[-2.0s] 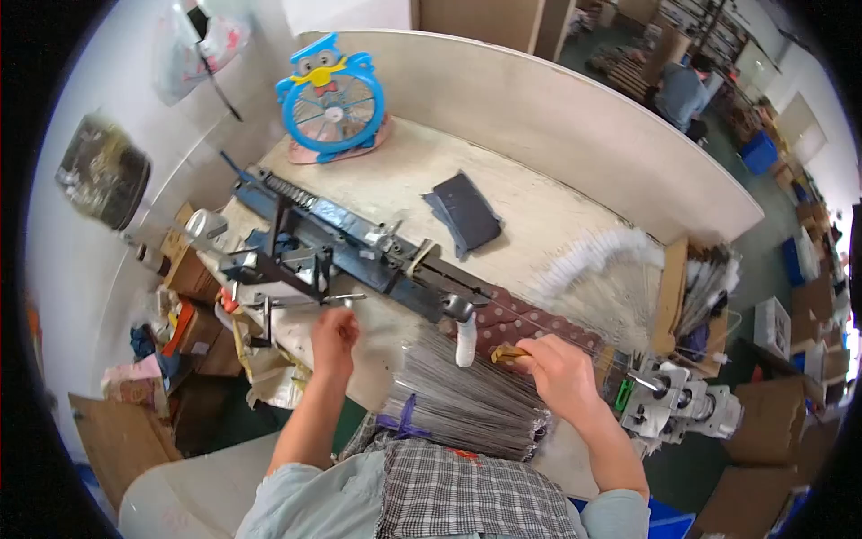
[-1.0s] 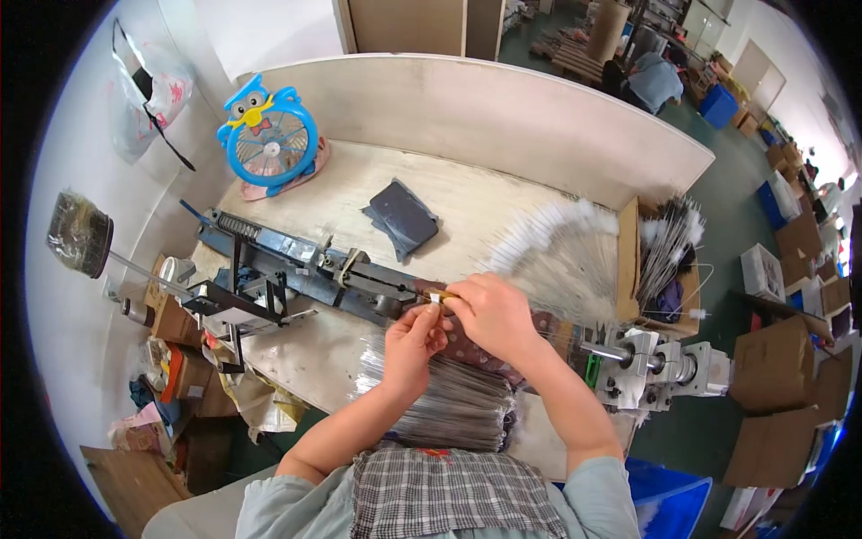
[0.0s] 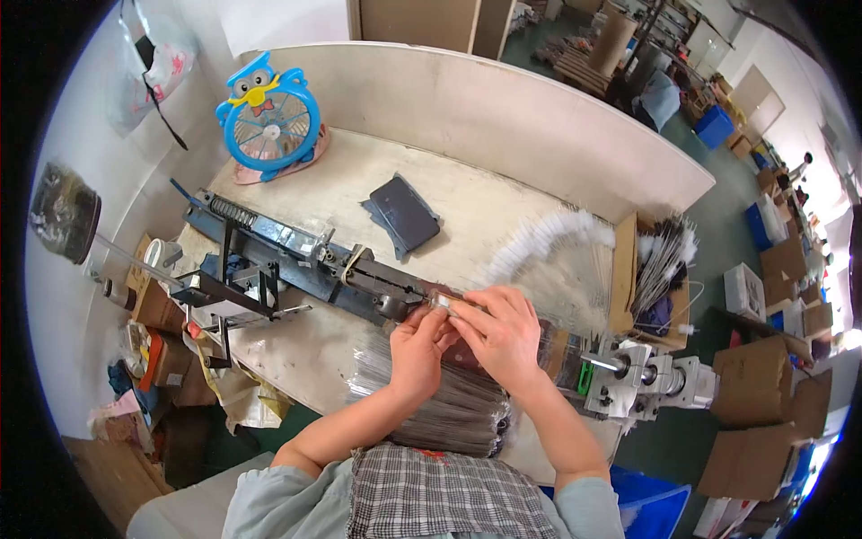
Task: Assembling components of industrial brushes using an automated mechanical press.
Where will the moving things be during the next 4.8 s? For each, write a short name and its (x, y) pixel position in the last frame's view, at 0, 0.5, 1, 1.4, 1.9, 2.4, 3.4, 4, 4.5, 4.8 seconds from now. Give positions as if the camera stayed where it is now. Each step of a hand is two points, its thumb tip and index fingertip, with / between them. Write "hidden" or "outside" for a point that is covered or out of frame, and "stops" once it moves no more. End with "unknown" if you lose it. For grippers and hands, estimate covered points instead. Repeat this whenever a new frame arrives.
small brass bristle holder: (446, 302) (449, 302) (448, 305) (447, 301) (450, 309) (448, 321) stops
white-wrapped clamp lever: (419, 341) (419, 341) (419, 341) (419, 341) (419, 341) (419, 341) (426, 349) (386, 325) stops
wire brush stem: (501, 326) (501, 326) (501, 326) (501, 326) (501, 326) (501, 326) (501, 326) (501, 326) (480, 321) hidden
tuft of white bristles: (443, 302) (442, 304) (443, 308) (448, 305) (467, 313) (467, 313) (467, 313) (467, 313) (472, 319) hidden
left hand: (438, 310)/(446, 307) (444, 312)/(447, 311) (442, 311)/(445, 311) (442, 312)/(449, 307) (397, 302)/(442, 314) (362, 335)/(362, 319) (442, 346)/(439, 338) (481, 382)/(485, 384) (541, 334)/(540, 327) (528, 307)/(533, 300)
right hand: (462, 321)/(460, 305) (465, 322)/(463, 304) (463, 323)/(464, 303) (465, 322)/(467, 305) (482, 333)/(484, 324) (496, 394)/(497, 387) (514, 399)/(512, 394) (624, 348)/(624, 334) (582, 331)/(584, 323) (553, 346)/(554, 339)

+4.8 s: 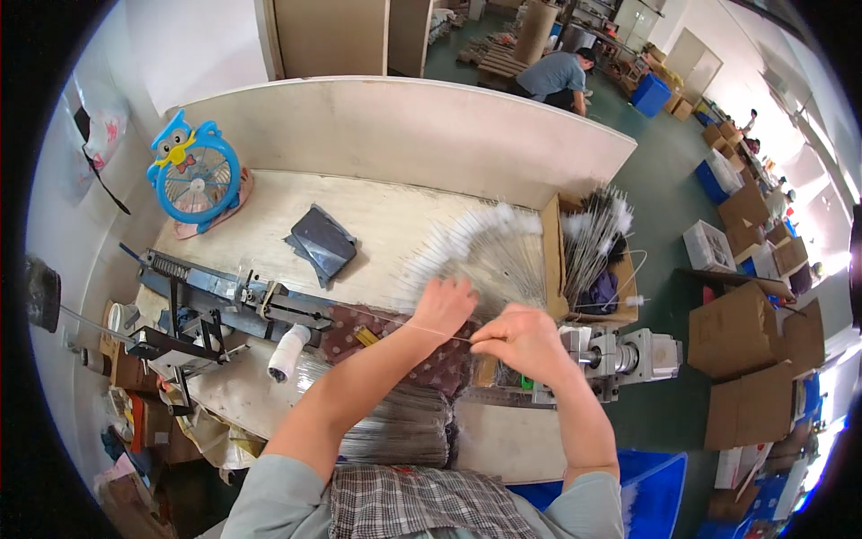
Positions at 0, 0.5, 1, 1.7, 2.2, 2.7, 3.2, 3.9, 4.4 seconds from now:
small brass bristle holder: (368, 338) (368, 338) (368, 338) (382, 356) (395, 350) (418, 350) (380, 321) (369, 318) (366, 321)
white-wrapped clamp lever: (287, 353) (287, 353) (347, 364) stops
wire brush stem: (428, 330) (422, 333) (391, 332) (407, 332) stops
tuft of white bristles: hidden hidden hidden hidden hidden (398, 327) (353, 324) (341, 320) (341, 324)
left hand: (459, 310)/(464, 302) (321, 360)/(338, 362) (360, 353)/(360, 360) (240, 355)/(250, 358) (280, 363)/(285, 366) (402, 335)/(409, 338) (355, 330)/(368, 338) (358, 329)/(366, 325) (359, 330)/(363, 327)
right hand: (478, 346)/(479, 338) (349, 327)/(354, 323) (367, 332)/(364, 321) (388, 360)/(389, 349) (409, 352)/(402, 340) (433, 352)/(429, 339) (378, 323)/(381, 317) (375, 335)/(368, 319) (380, 341)/(373, 323)

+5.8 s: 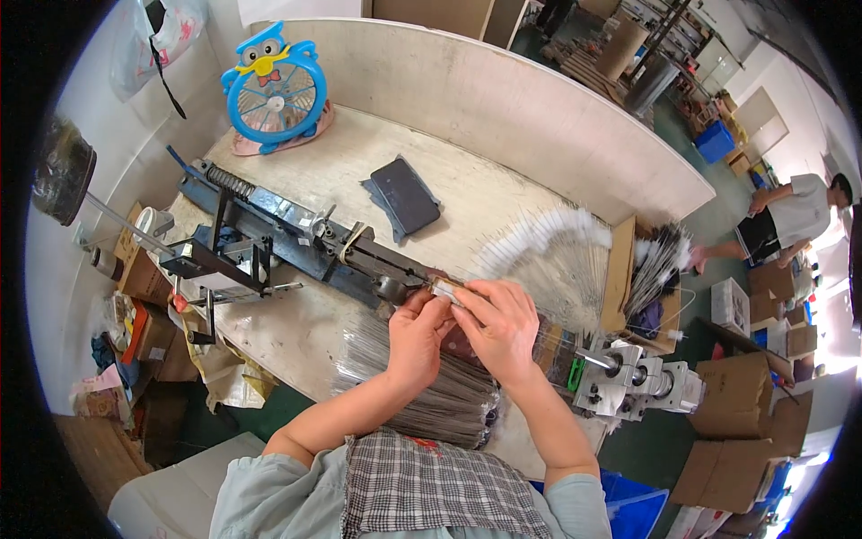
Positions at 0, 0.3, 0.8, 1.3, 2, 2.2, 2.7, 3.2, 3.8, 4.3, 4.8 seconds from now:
small brass bristle holder: (446, 288) (451, 293) (442, 303) stops
white-wrapped clamp lever: (406, 328) (406, 328) (406, 328) (406, 328) (418, 330) (426, 330) (381, 309) (381, 309) (381, 309) (382, 312) (414, 331)
wire brush stem: (508, 314) (508, 314) (508, 314) (508, 314) (508, 314) (508, 314) (508, 314) (546, 291) hidden hidden hidden
wire brush stem: hidden hidden hidden hidden hidden hidden hidden hidden (516, 341) (496, 315) (485, 310)
tuft of white bristles: (444, 290) (452, 291) (483, 300) (483, 300) (483, 300) (483, 300) (483, 300) hidden hidden hidden hidden
left hand: (441, 297)/(444, 294) (430, 291)/(444, 292) (407, 292)/(439, 295) (187, 311)/(201, 312) (430, 331)/(430, 321) (419, 304)/(430, 315) (464, 374)/(468, 376) (553, 321)/(561, 313) (437, 372)/(446, 360) (361, 289)/(386, 314) (421, 311)/(422, 312)
right hand: (461, 310)/(463, 294) (466, 313)/(474, 293) (485, 325)/(489, 312) (483, 394)/(484, 389) (504, 393)/(502, 391) (507, 395)/(502, 385) (514, 386)/(509, 382) (522, 388)/(522, 373) (559, 346)/(556, 347) (426, 290)/(432, 290) (469, 319)/(471, 309)

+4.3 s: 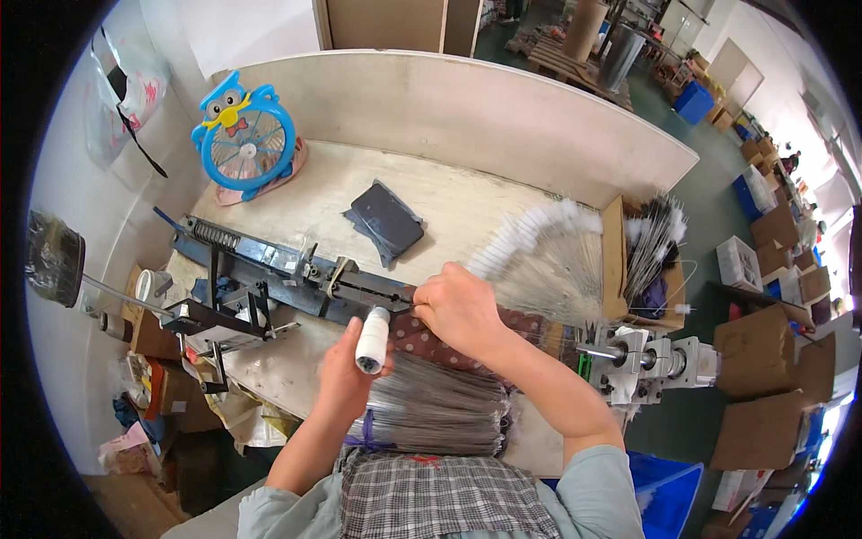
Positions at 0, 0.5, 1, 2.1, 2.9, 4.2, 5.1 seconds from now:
small brass bristle holder: (432, 325) (432, 325) (434, 347) (497, 323) (439, 315) (429, 305) (433, 308)
white-wrapped clamp lever: (372, 341) (412, 352) stops
tuft of white bristles: hidden hidden hidden (487, 322) (423, 315) stops
left hand: (352, 320)/(381, 339) (416, 331)/(418, 331) (292, 336)/(306, 339) (476, 327)/(483, 325) (414, 309)/(440, 318) (421, 316)/(427, 318) (411, 317)/(428, 315)
right hand: (416, 310)/(423, 309) (461, 333)/(461, 323) (433, 352)/(439, 343) (503, 328)/(498, 316) (447, 310)/(448, 309) (448, 327)/(444, 307) (434, 319)/(436, 299)

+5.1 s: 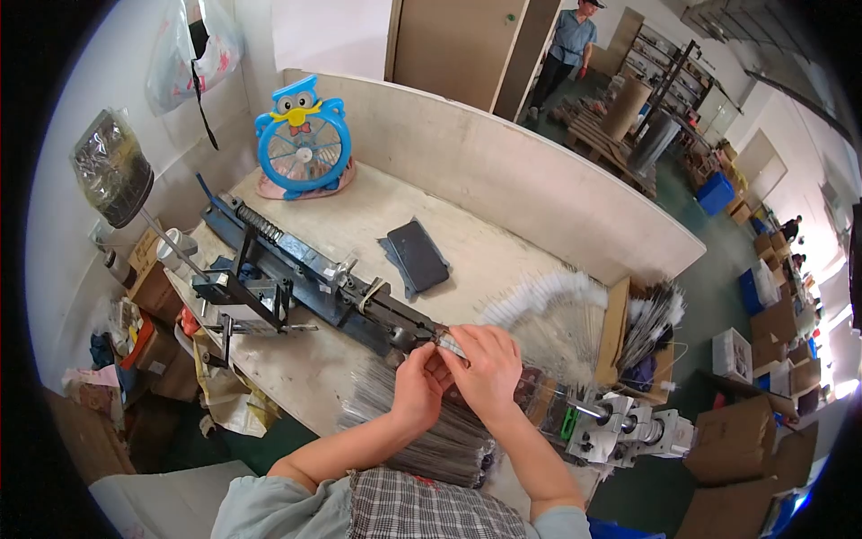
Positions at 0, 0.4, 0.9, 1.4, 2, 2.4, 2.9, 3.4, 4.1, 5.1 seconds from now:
small brass bristle holder: (450, 342) (451, 340) (452, 349) (449, 360) (449, 360) (449, 360) (449, 360) (449, 360) hidden hidden
white-wrapped clamp lever: (434, 373) (434, 373) (434, 373) (434, 373) (434, 373) (434, 370) (357, 325) (357, 325) (357, 325) (414, 367)
wire brush stem: (521, 365) (521, 365) (521, 365) (521, 365) (521, 365) (521, 365) (521, 365) (498, 345) hidden hidden
wire brush stem: hidden hidden hidden hidden hidden hidden (551, 338) (545, 370) (490, 372) (488, 363)
tuft of white bristles: (451, 346) (454, 343) (481, 349) (481, 349) (481, 349) (481, 349) (481, 349) (475, 339) hidden hidden
left hand: (427, 346)/(443, 348) (444, 348)/(450, 344) (411, 338)/(444, 344) (279, 341)/(286, 338) (261, 355)/(271, 352) (446, 355)/(448, 368) (491, 417)/(491, 415) (520, 369)/(522, 367) (346, 333)/(373, 349) (411, 379)/(395, 367)
right hand: (449, 352)/(456, 334) (461, 358)/(470, 342) (483, 371)/(485, 362) (493, 448)/(492, 443) (506, 443)/(503, 435) (505, 440)/(502, 429) (592, 389)/(594, 380) (560, 381)/(562, 379) (426, 340)/(431, 338) (433, 372)/(442, 364)

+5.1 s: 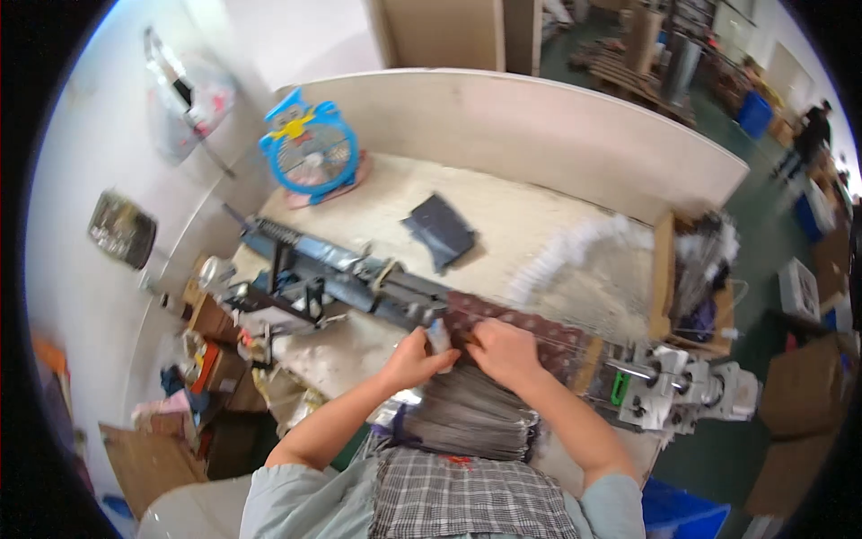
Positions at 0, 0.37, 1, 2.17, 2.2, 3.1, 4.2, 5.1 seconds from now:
small brass bristle holder: hidden (476, 350) (525, 324) (481, 318) (480, 318) (475, 312) (474, 311) (475, 319)
tuft of white bristles: hidden hidden (500, 329) (470, 314) stops
left hand: (450, 356)/(434, 345) (321, 326)/(331, 331) (493, 339)/(499, 344) (443, 308)/(471, 310) (442, 308)/(471, 308) (471, 321)/(471, 316) (463, 320)/(471, 317) (423, 312)/(468, 310)
right hand: (468, 346)/(477, 336) (476, 357)/(486, 348) (537, 329)/(537, 318) (473, 327)/(479, 305) (469, 328)/(475, 304) (488, 332)/(486, 315) (482, 330)/(484, 311) (509, 341)/(512, 333)

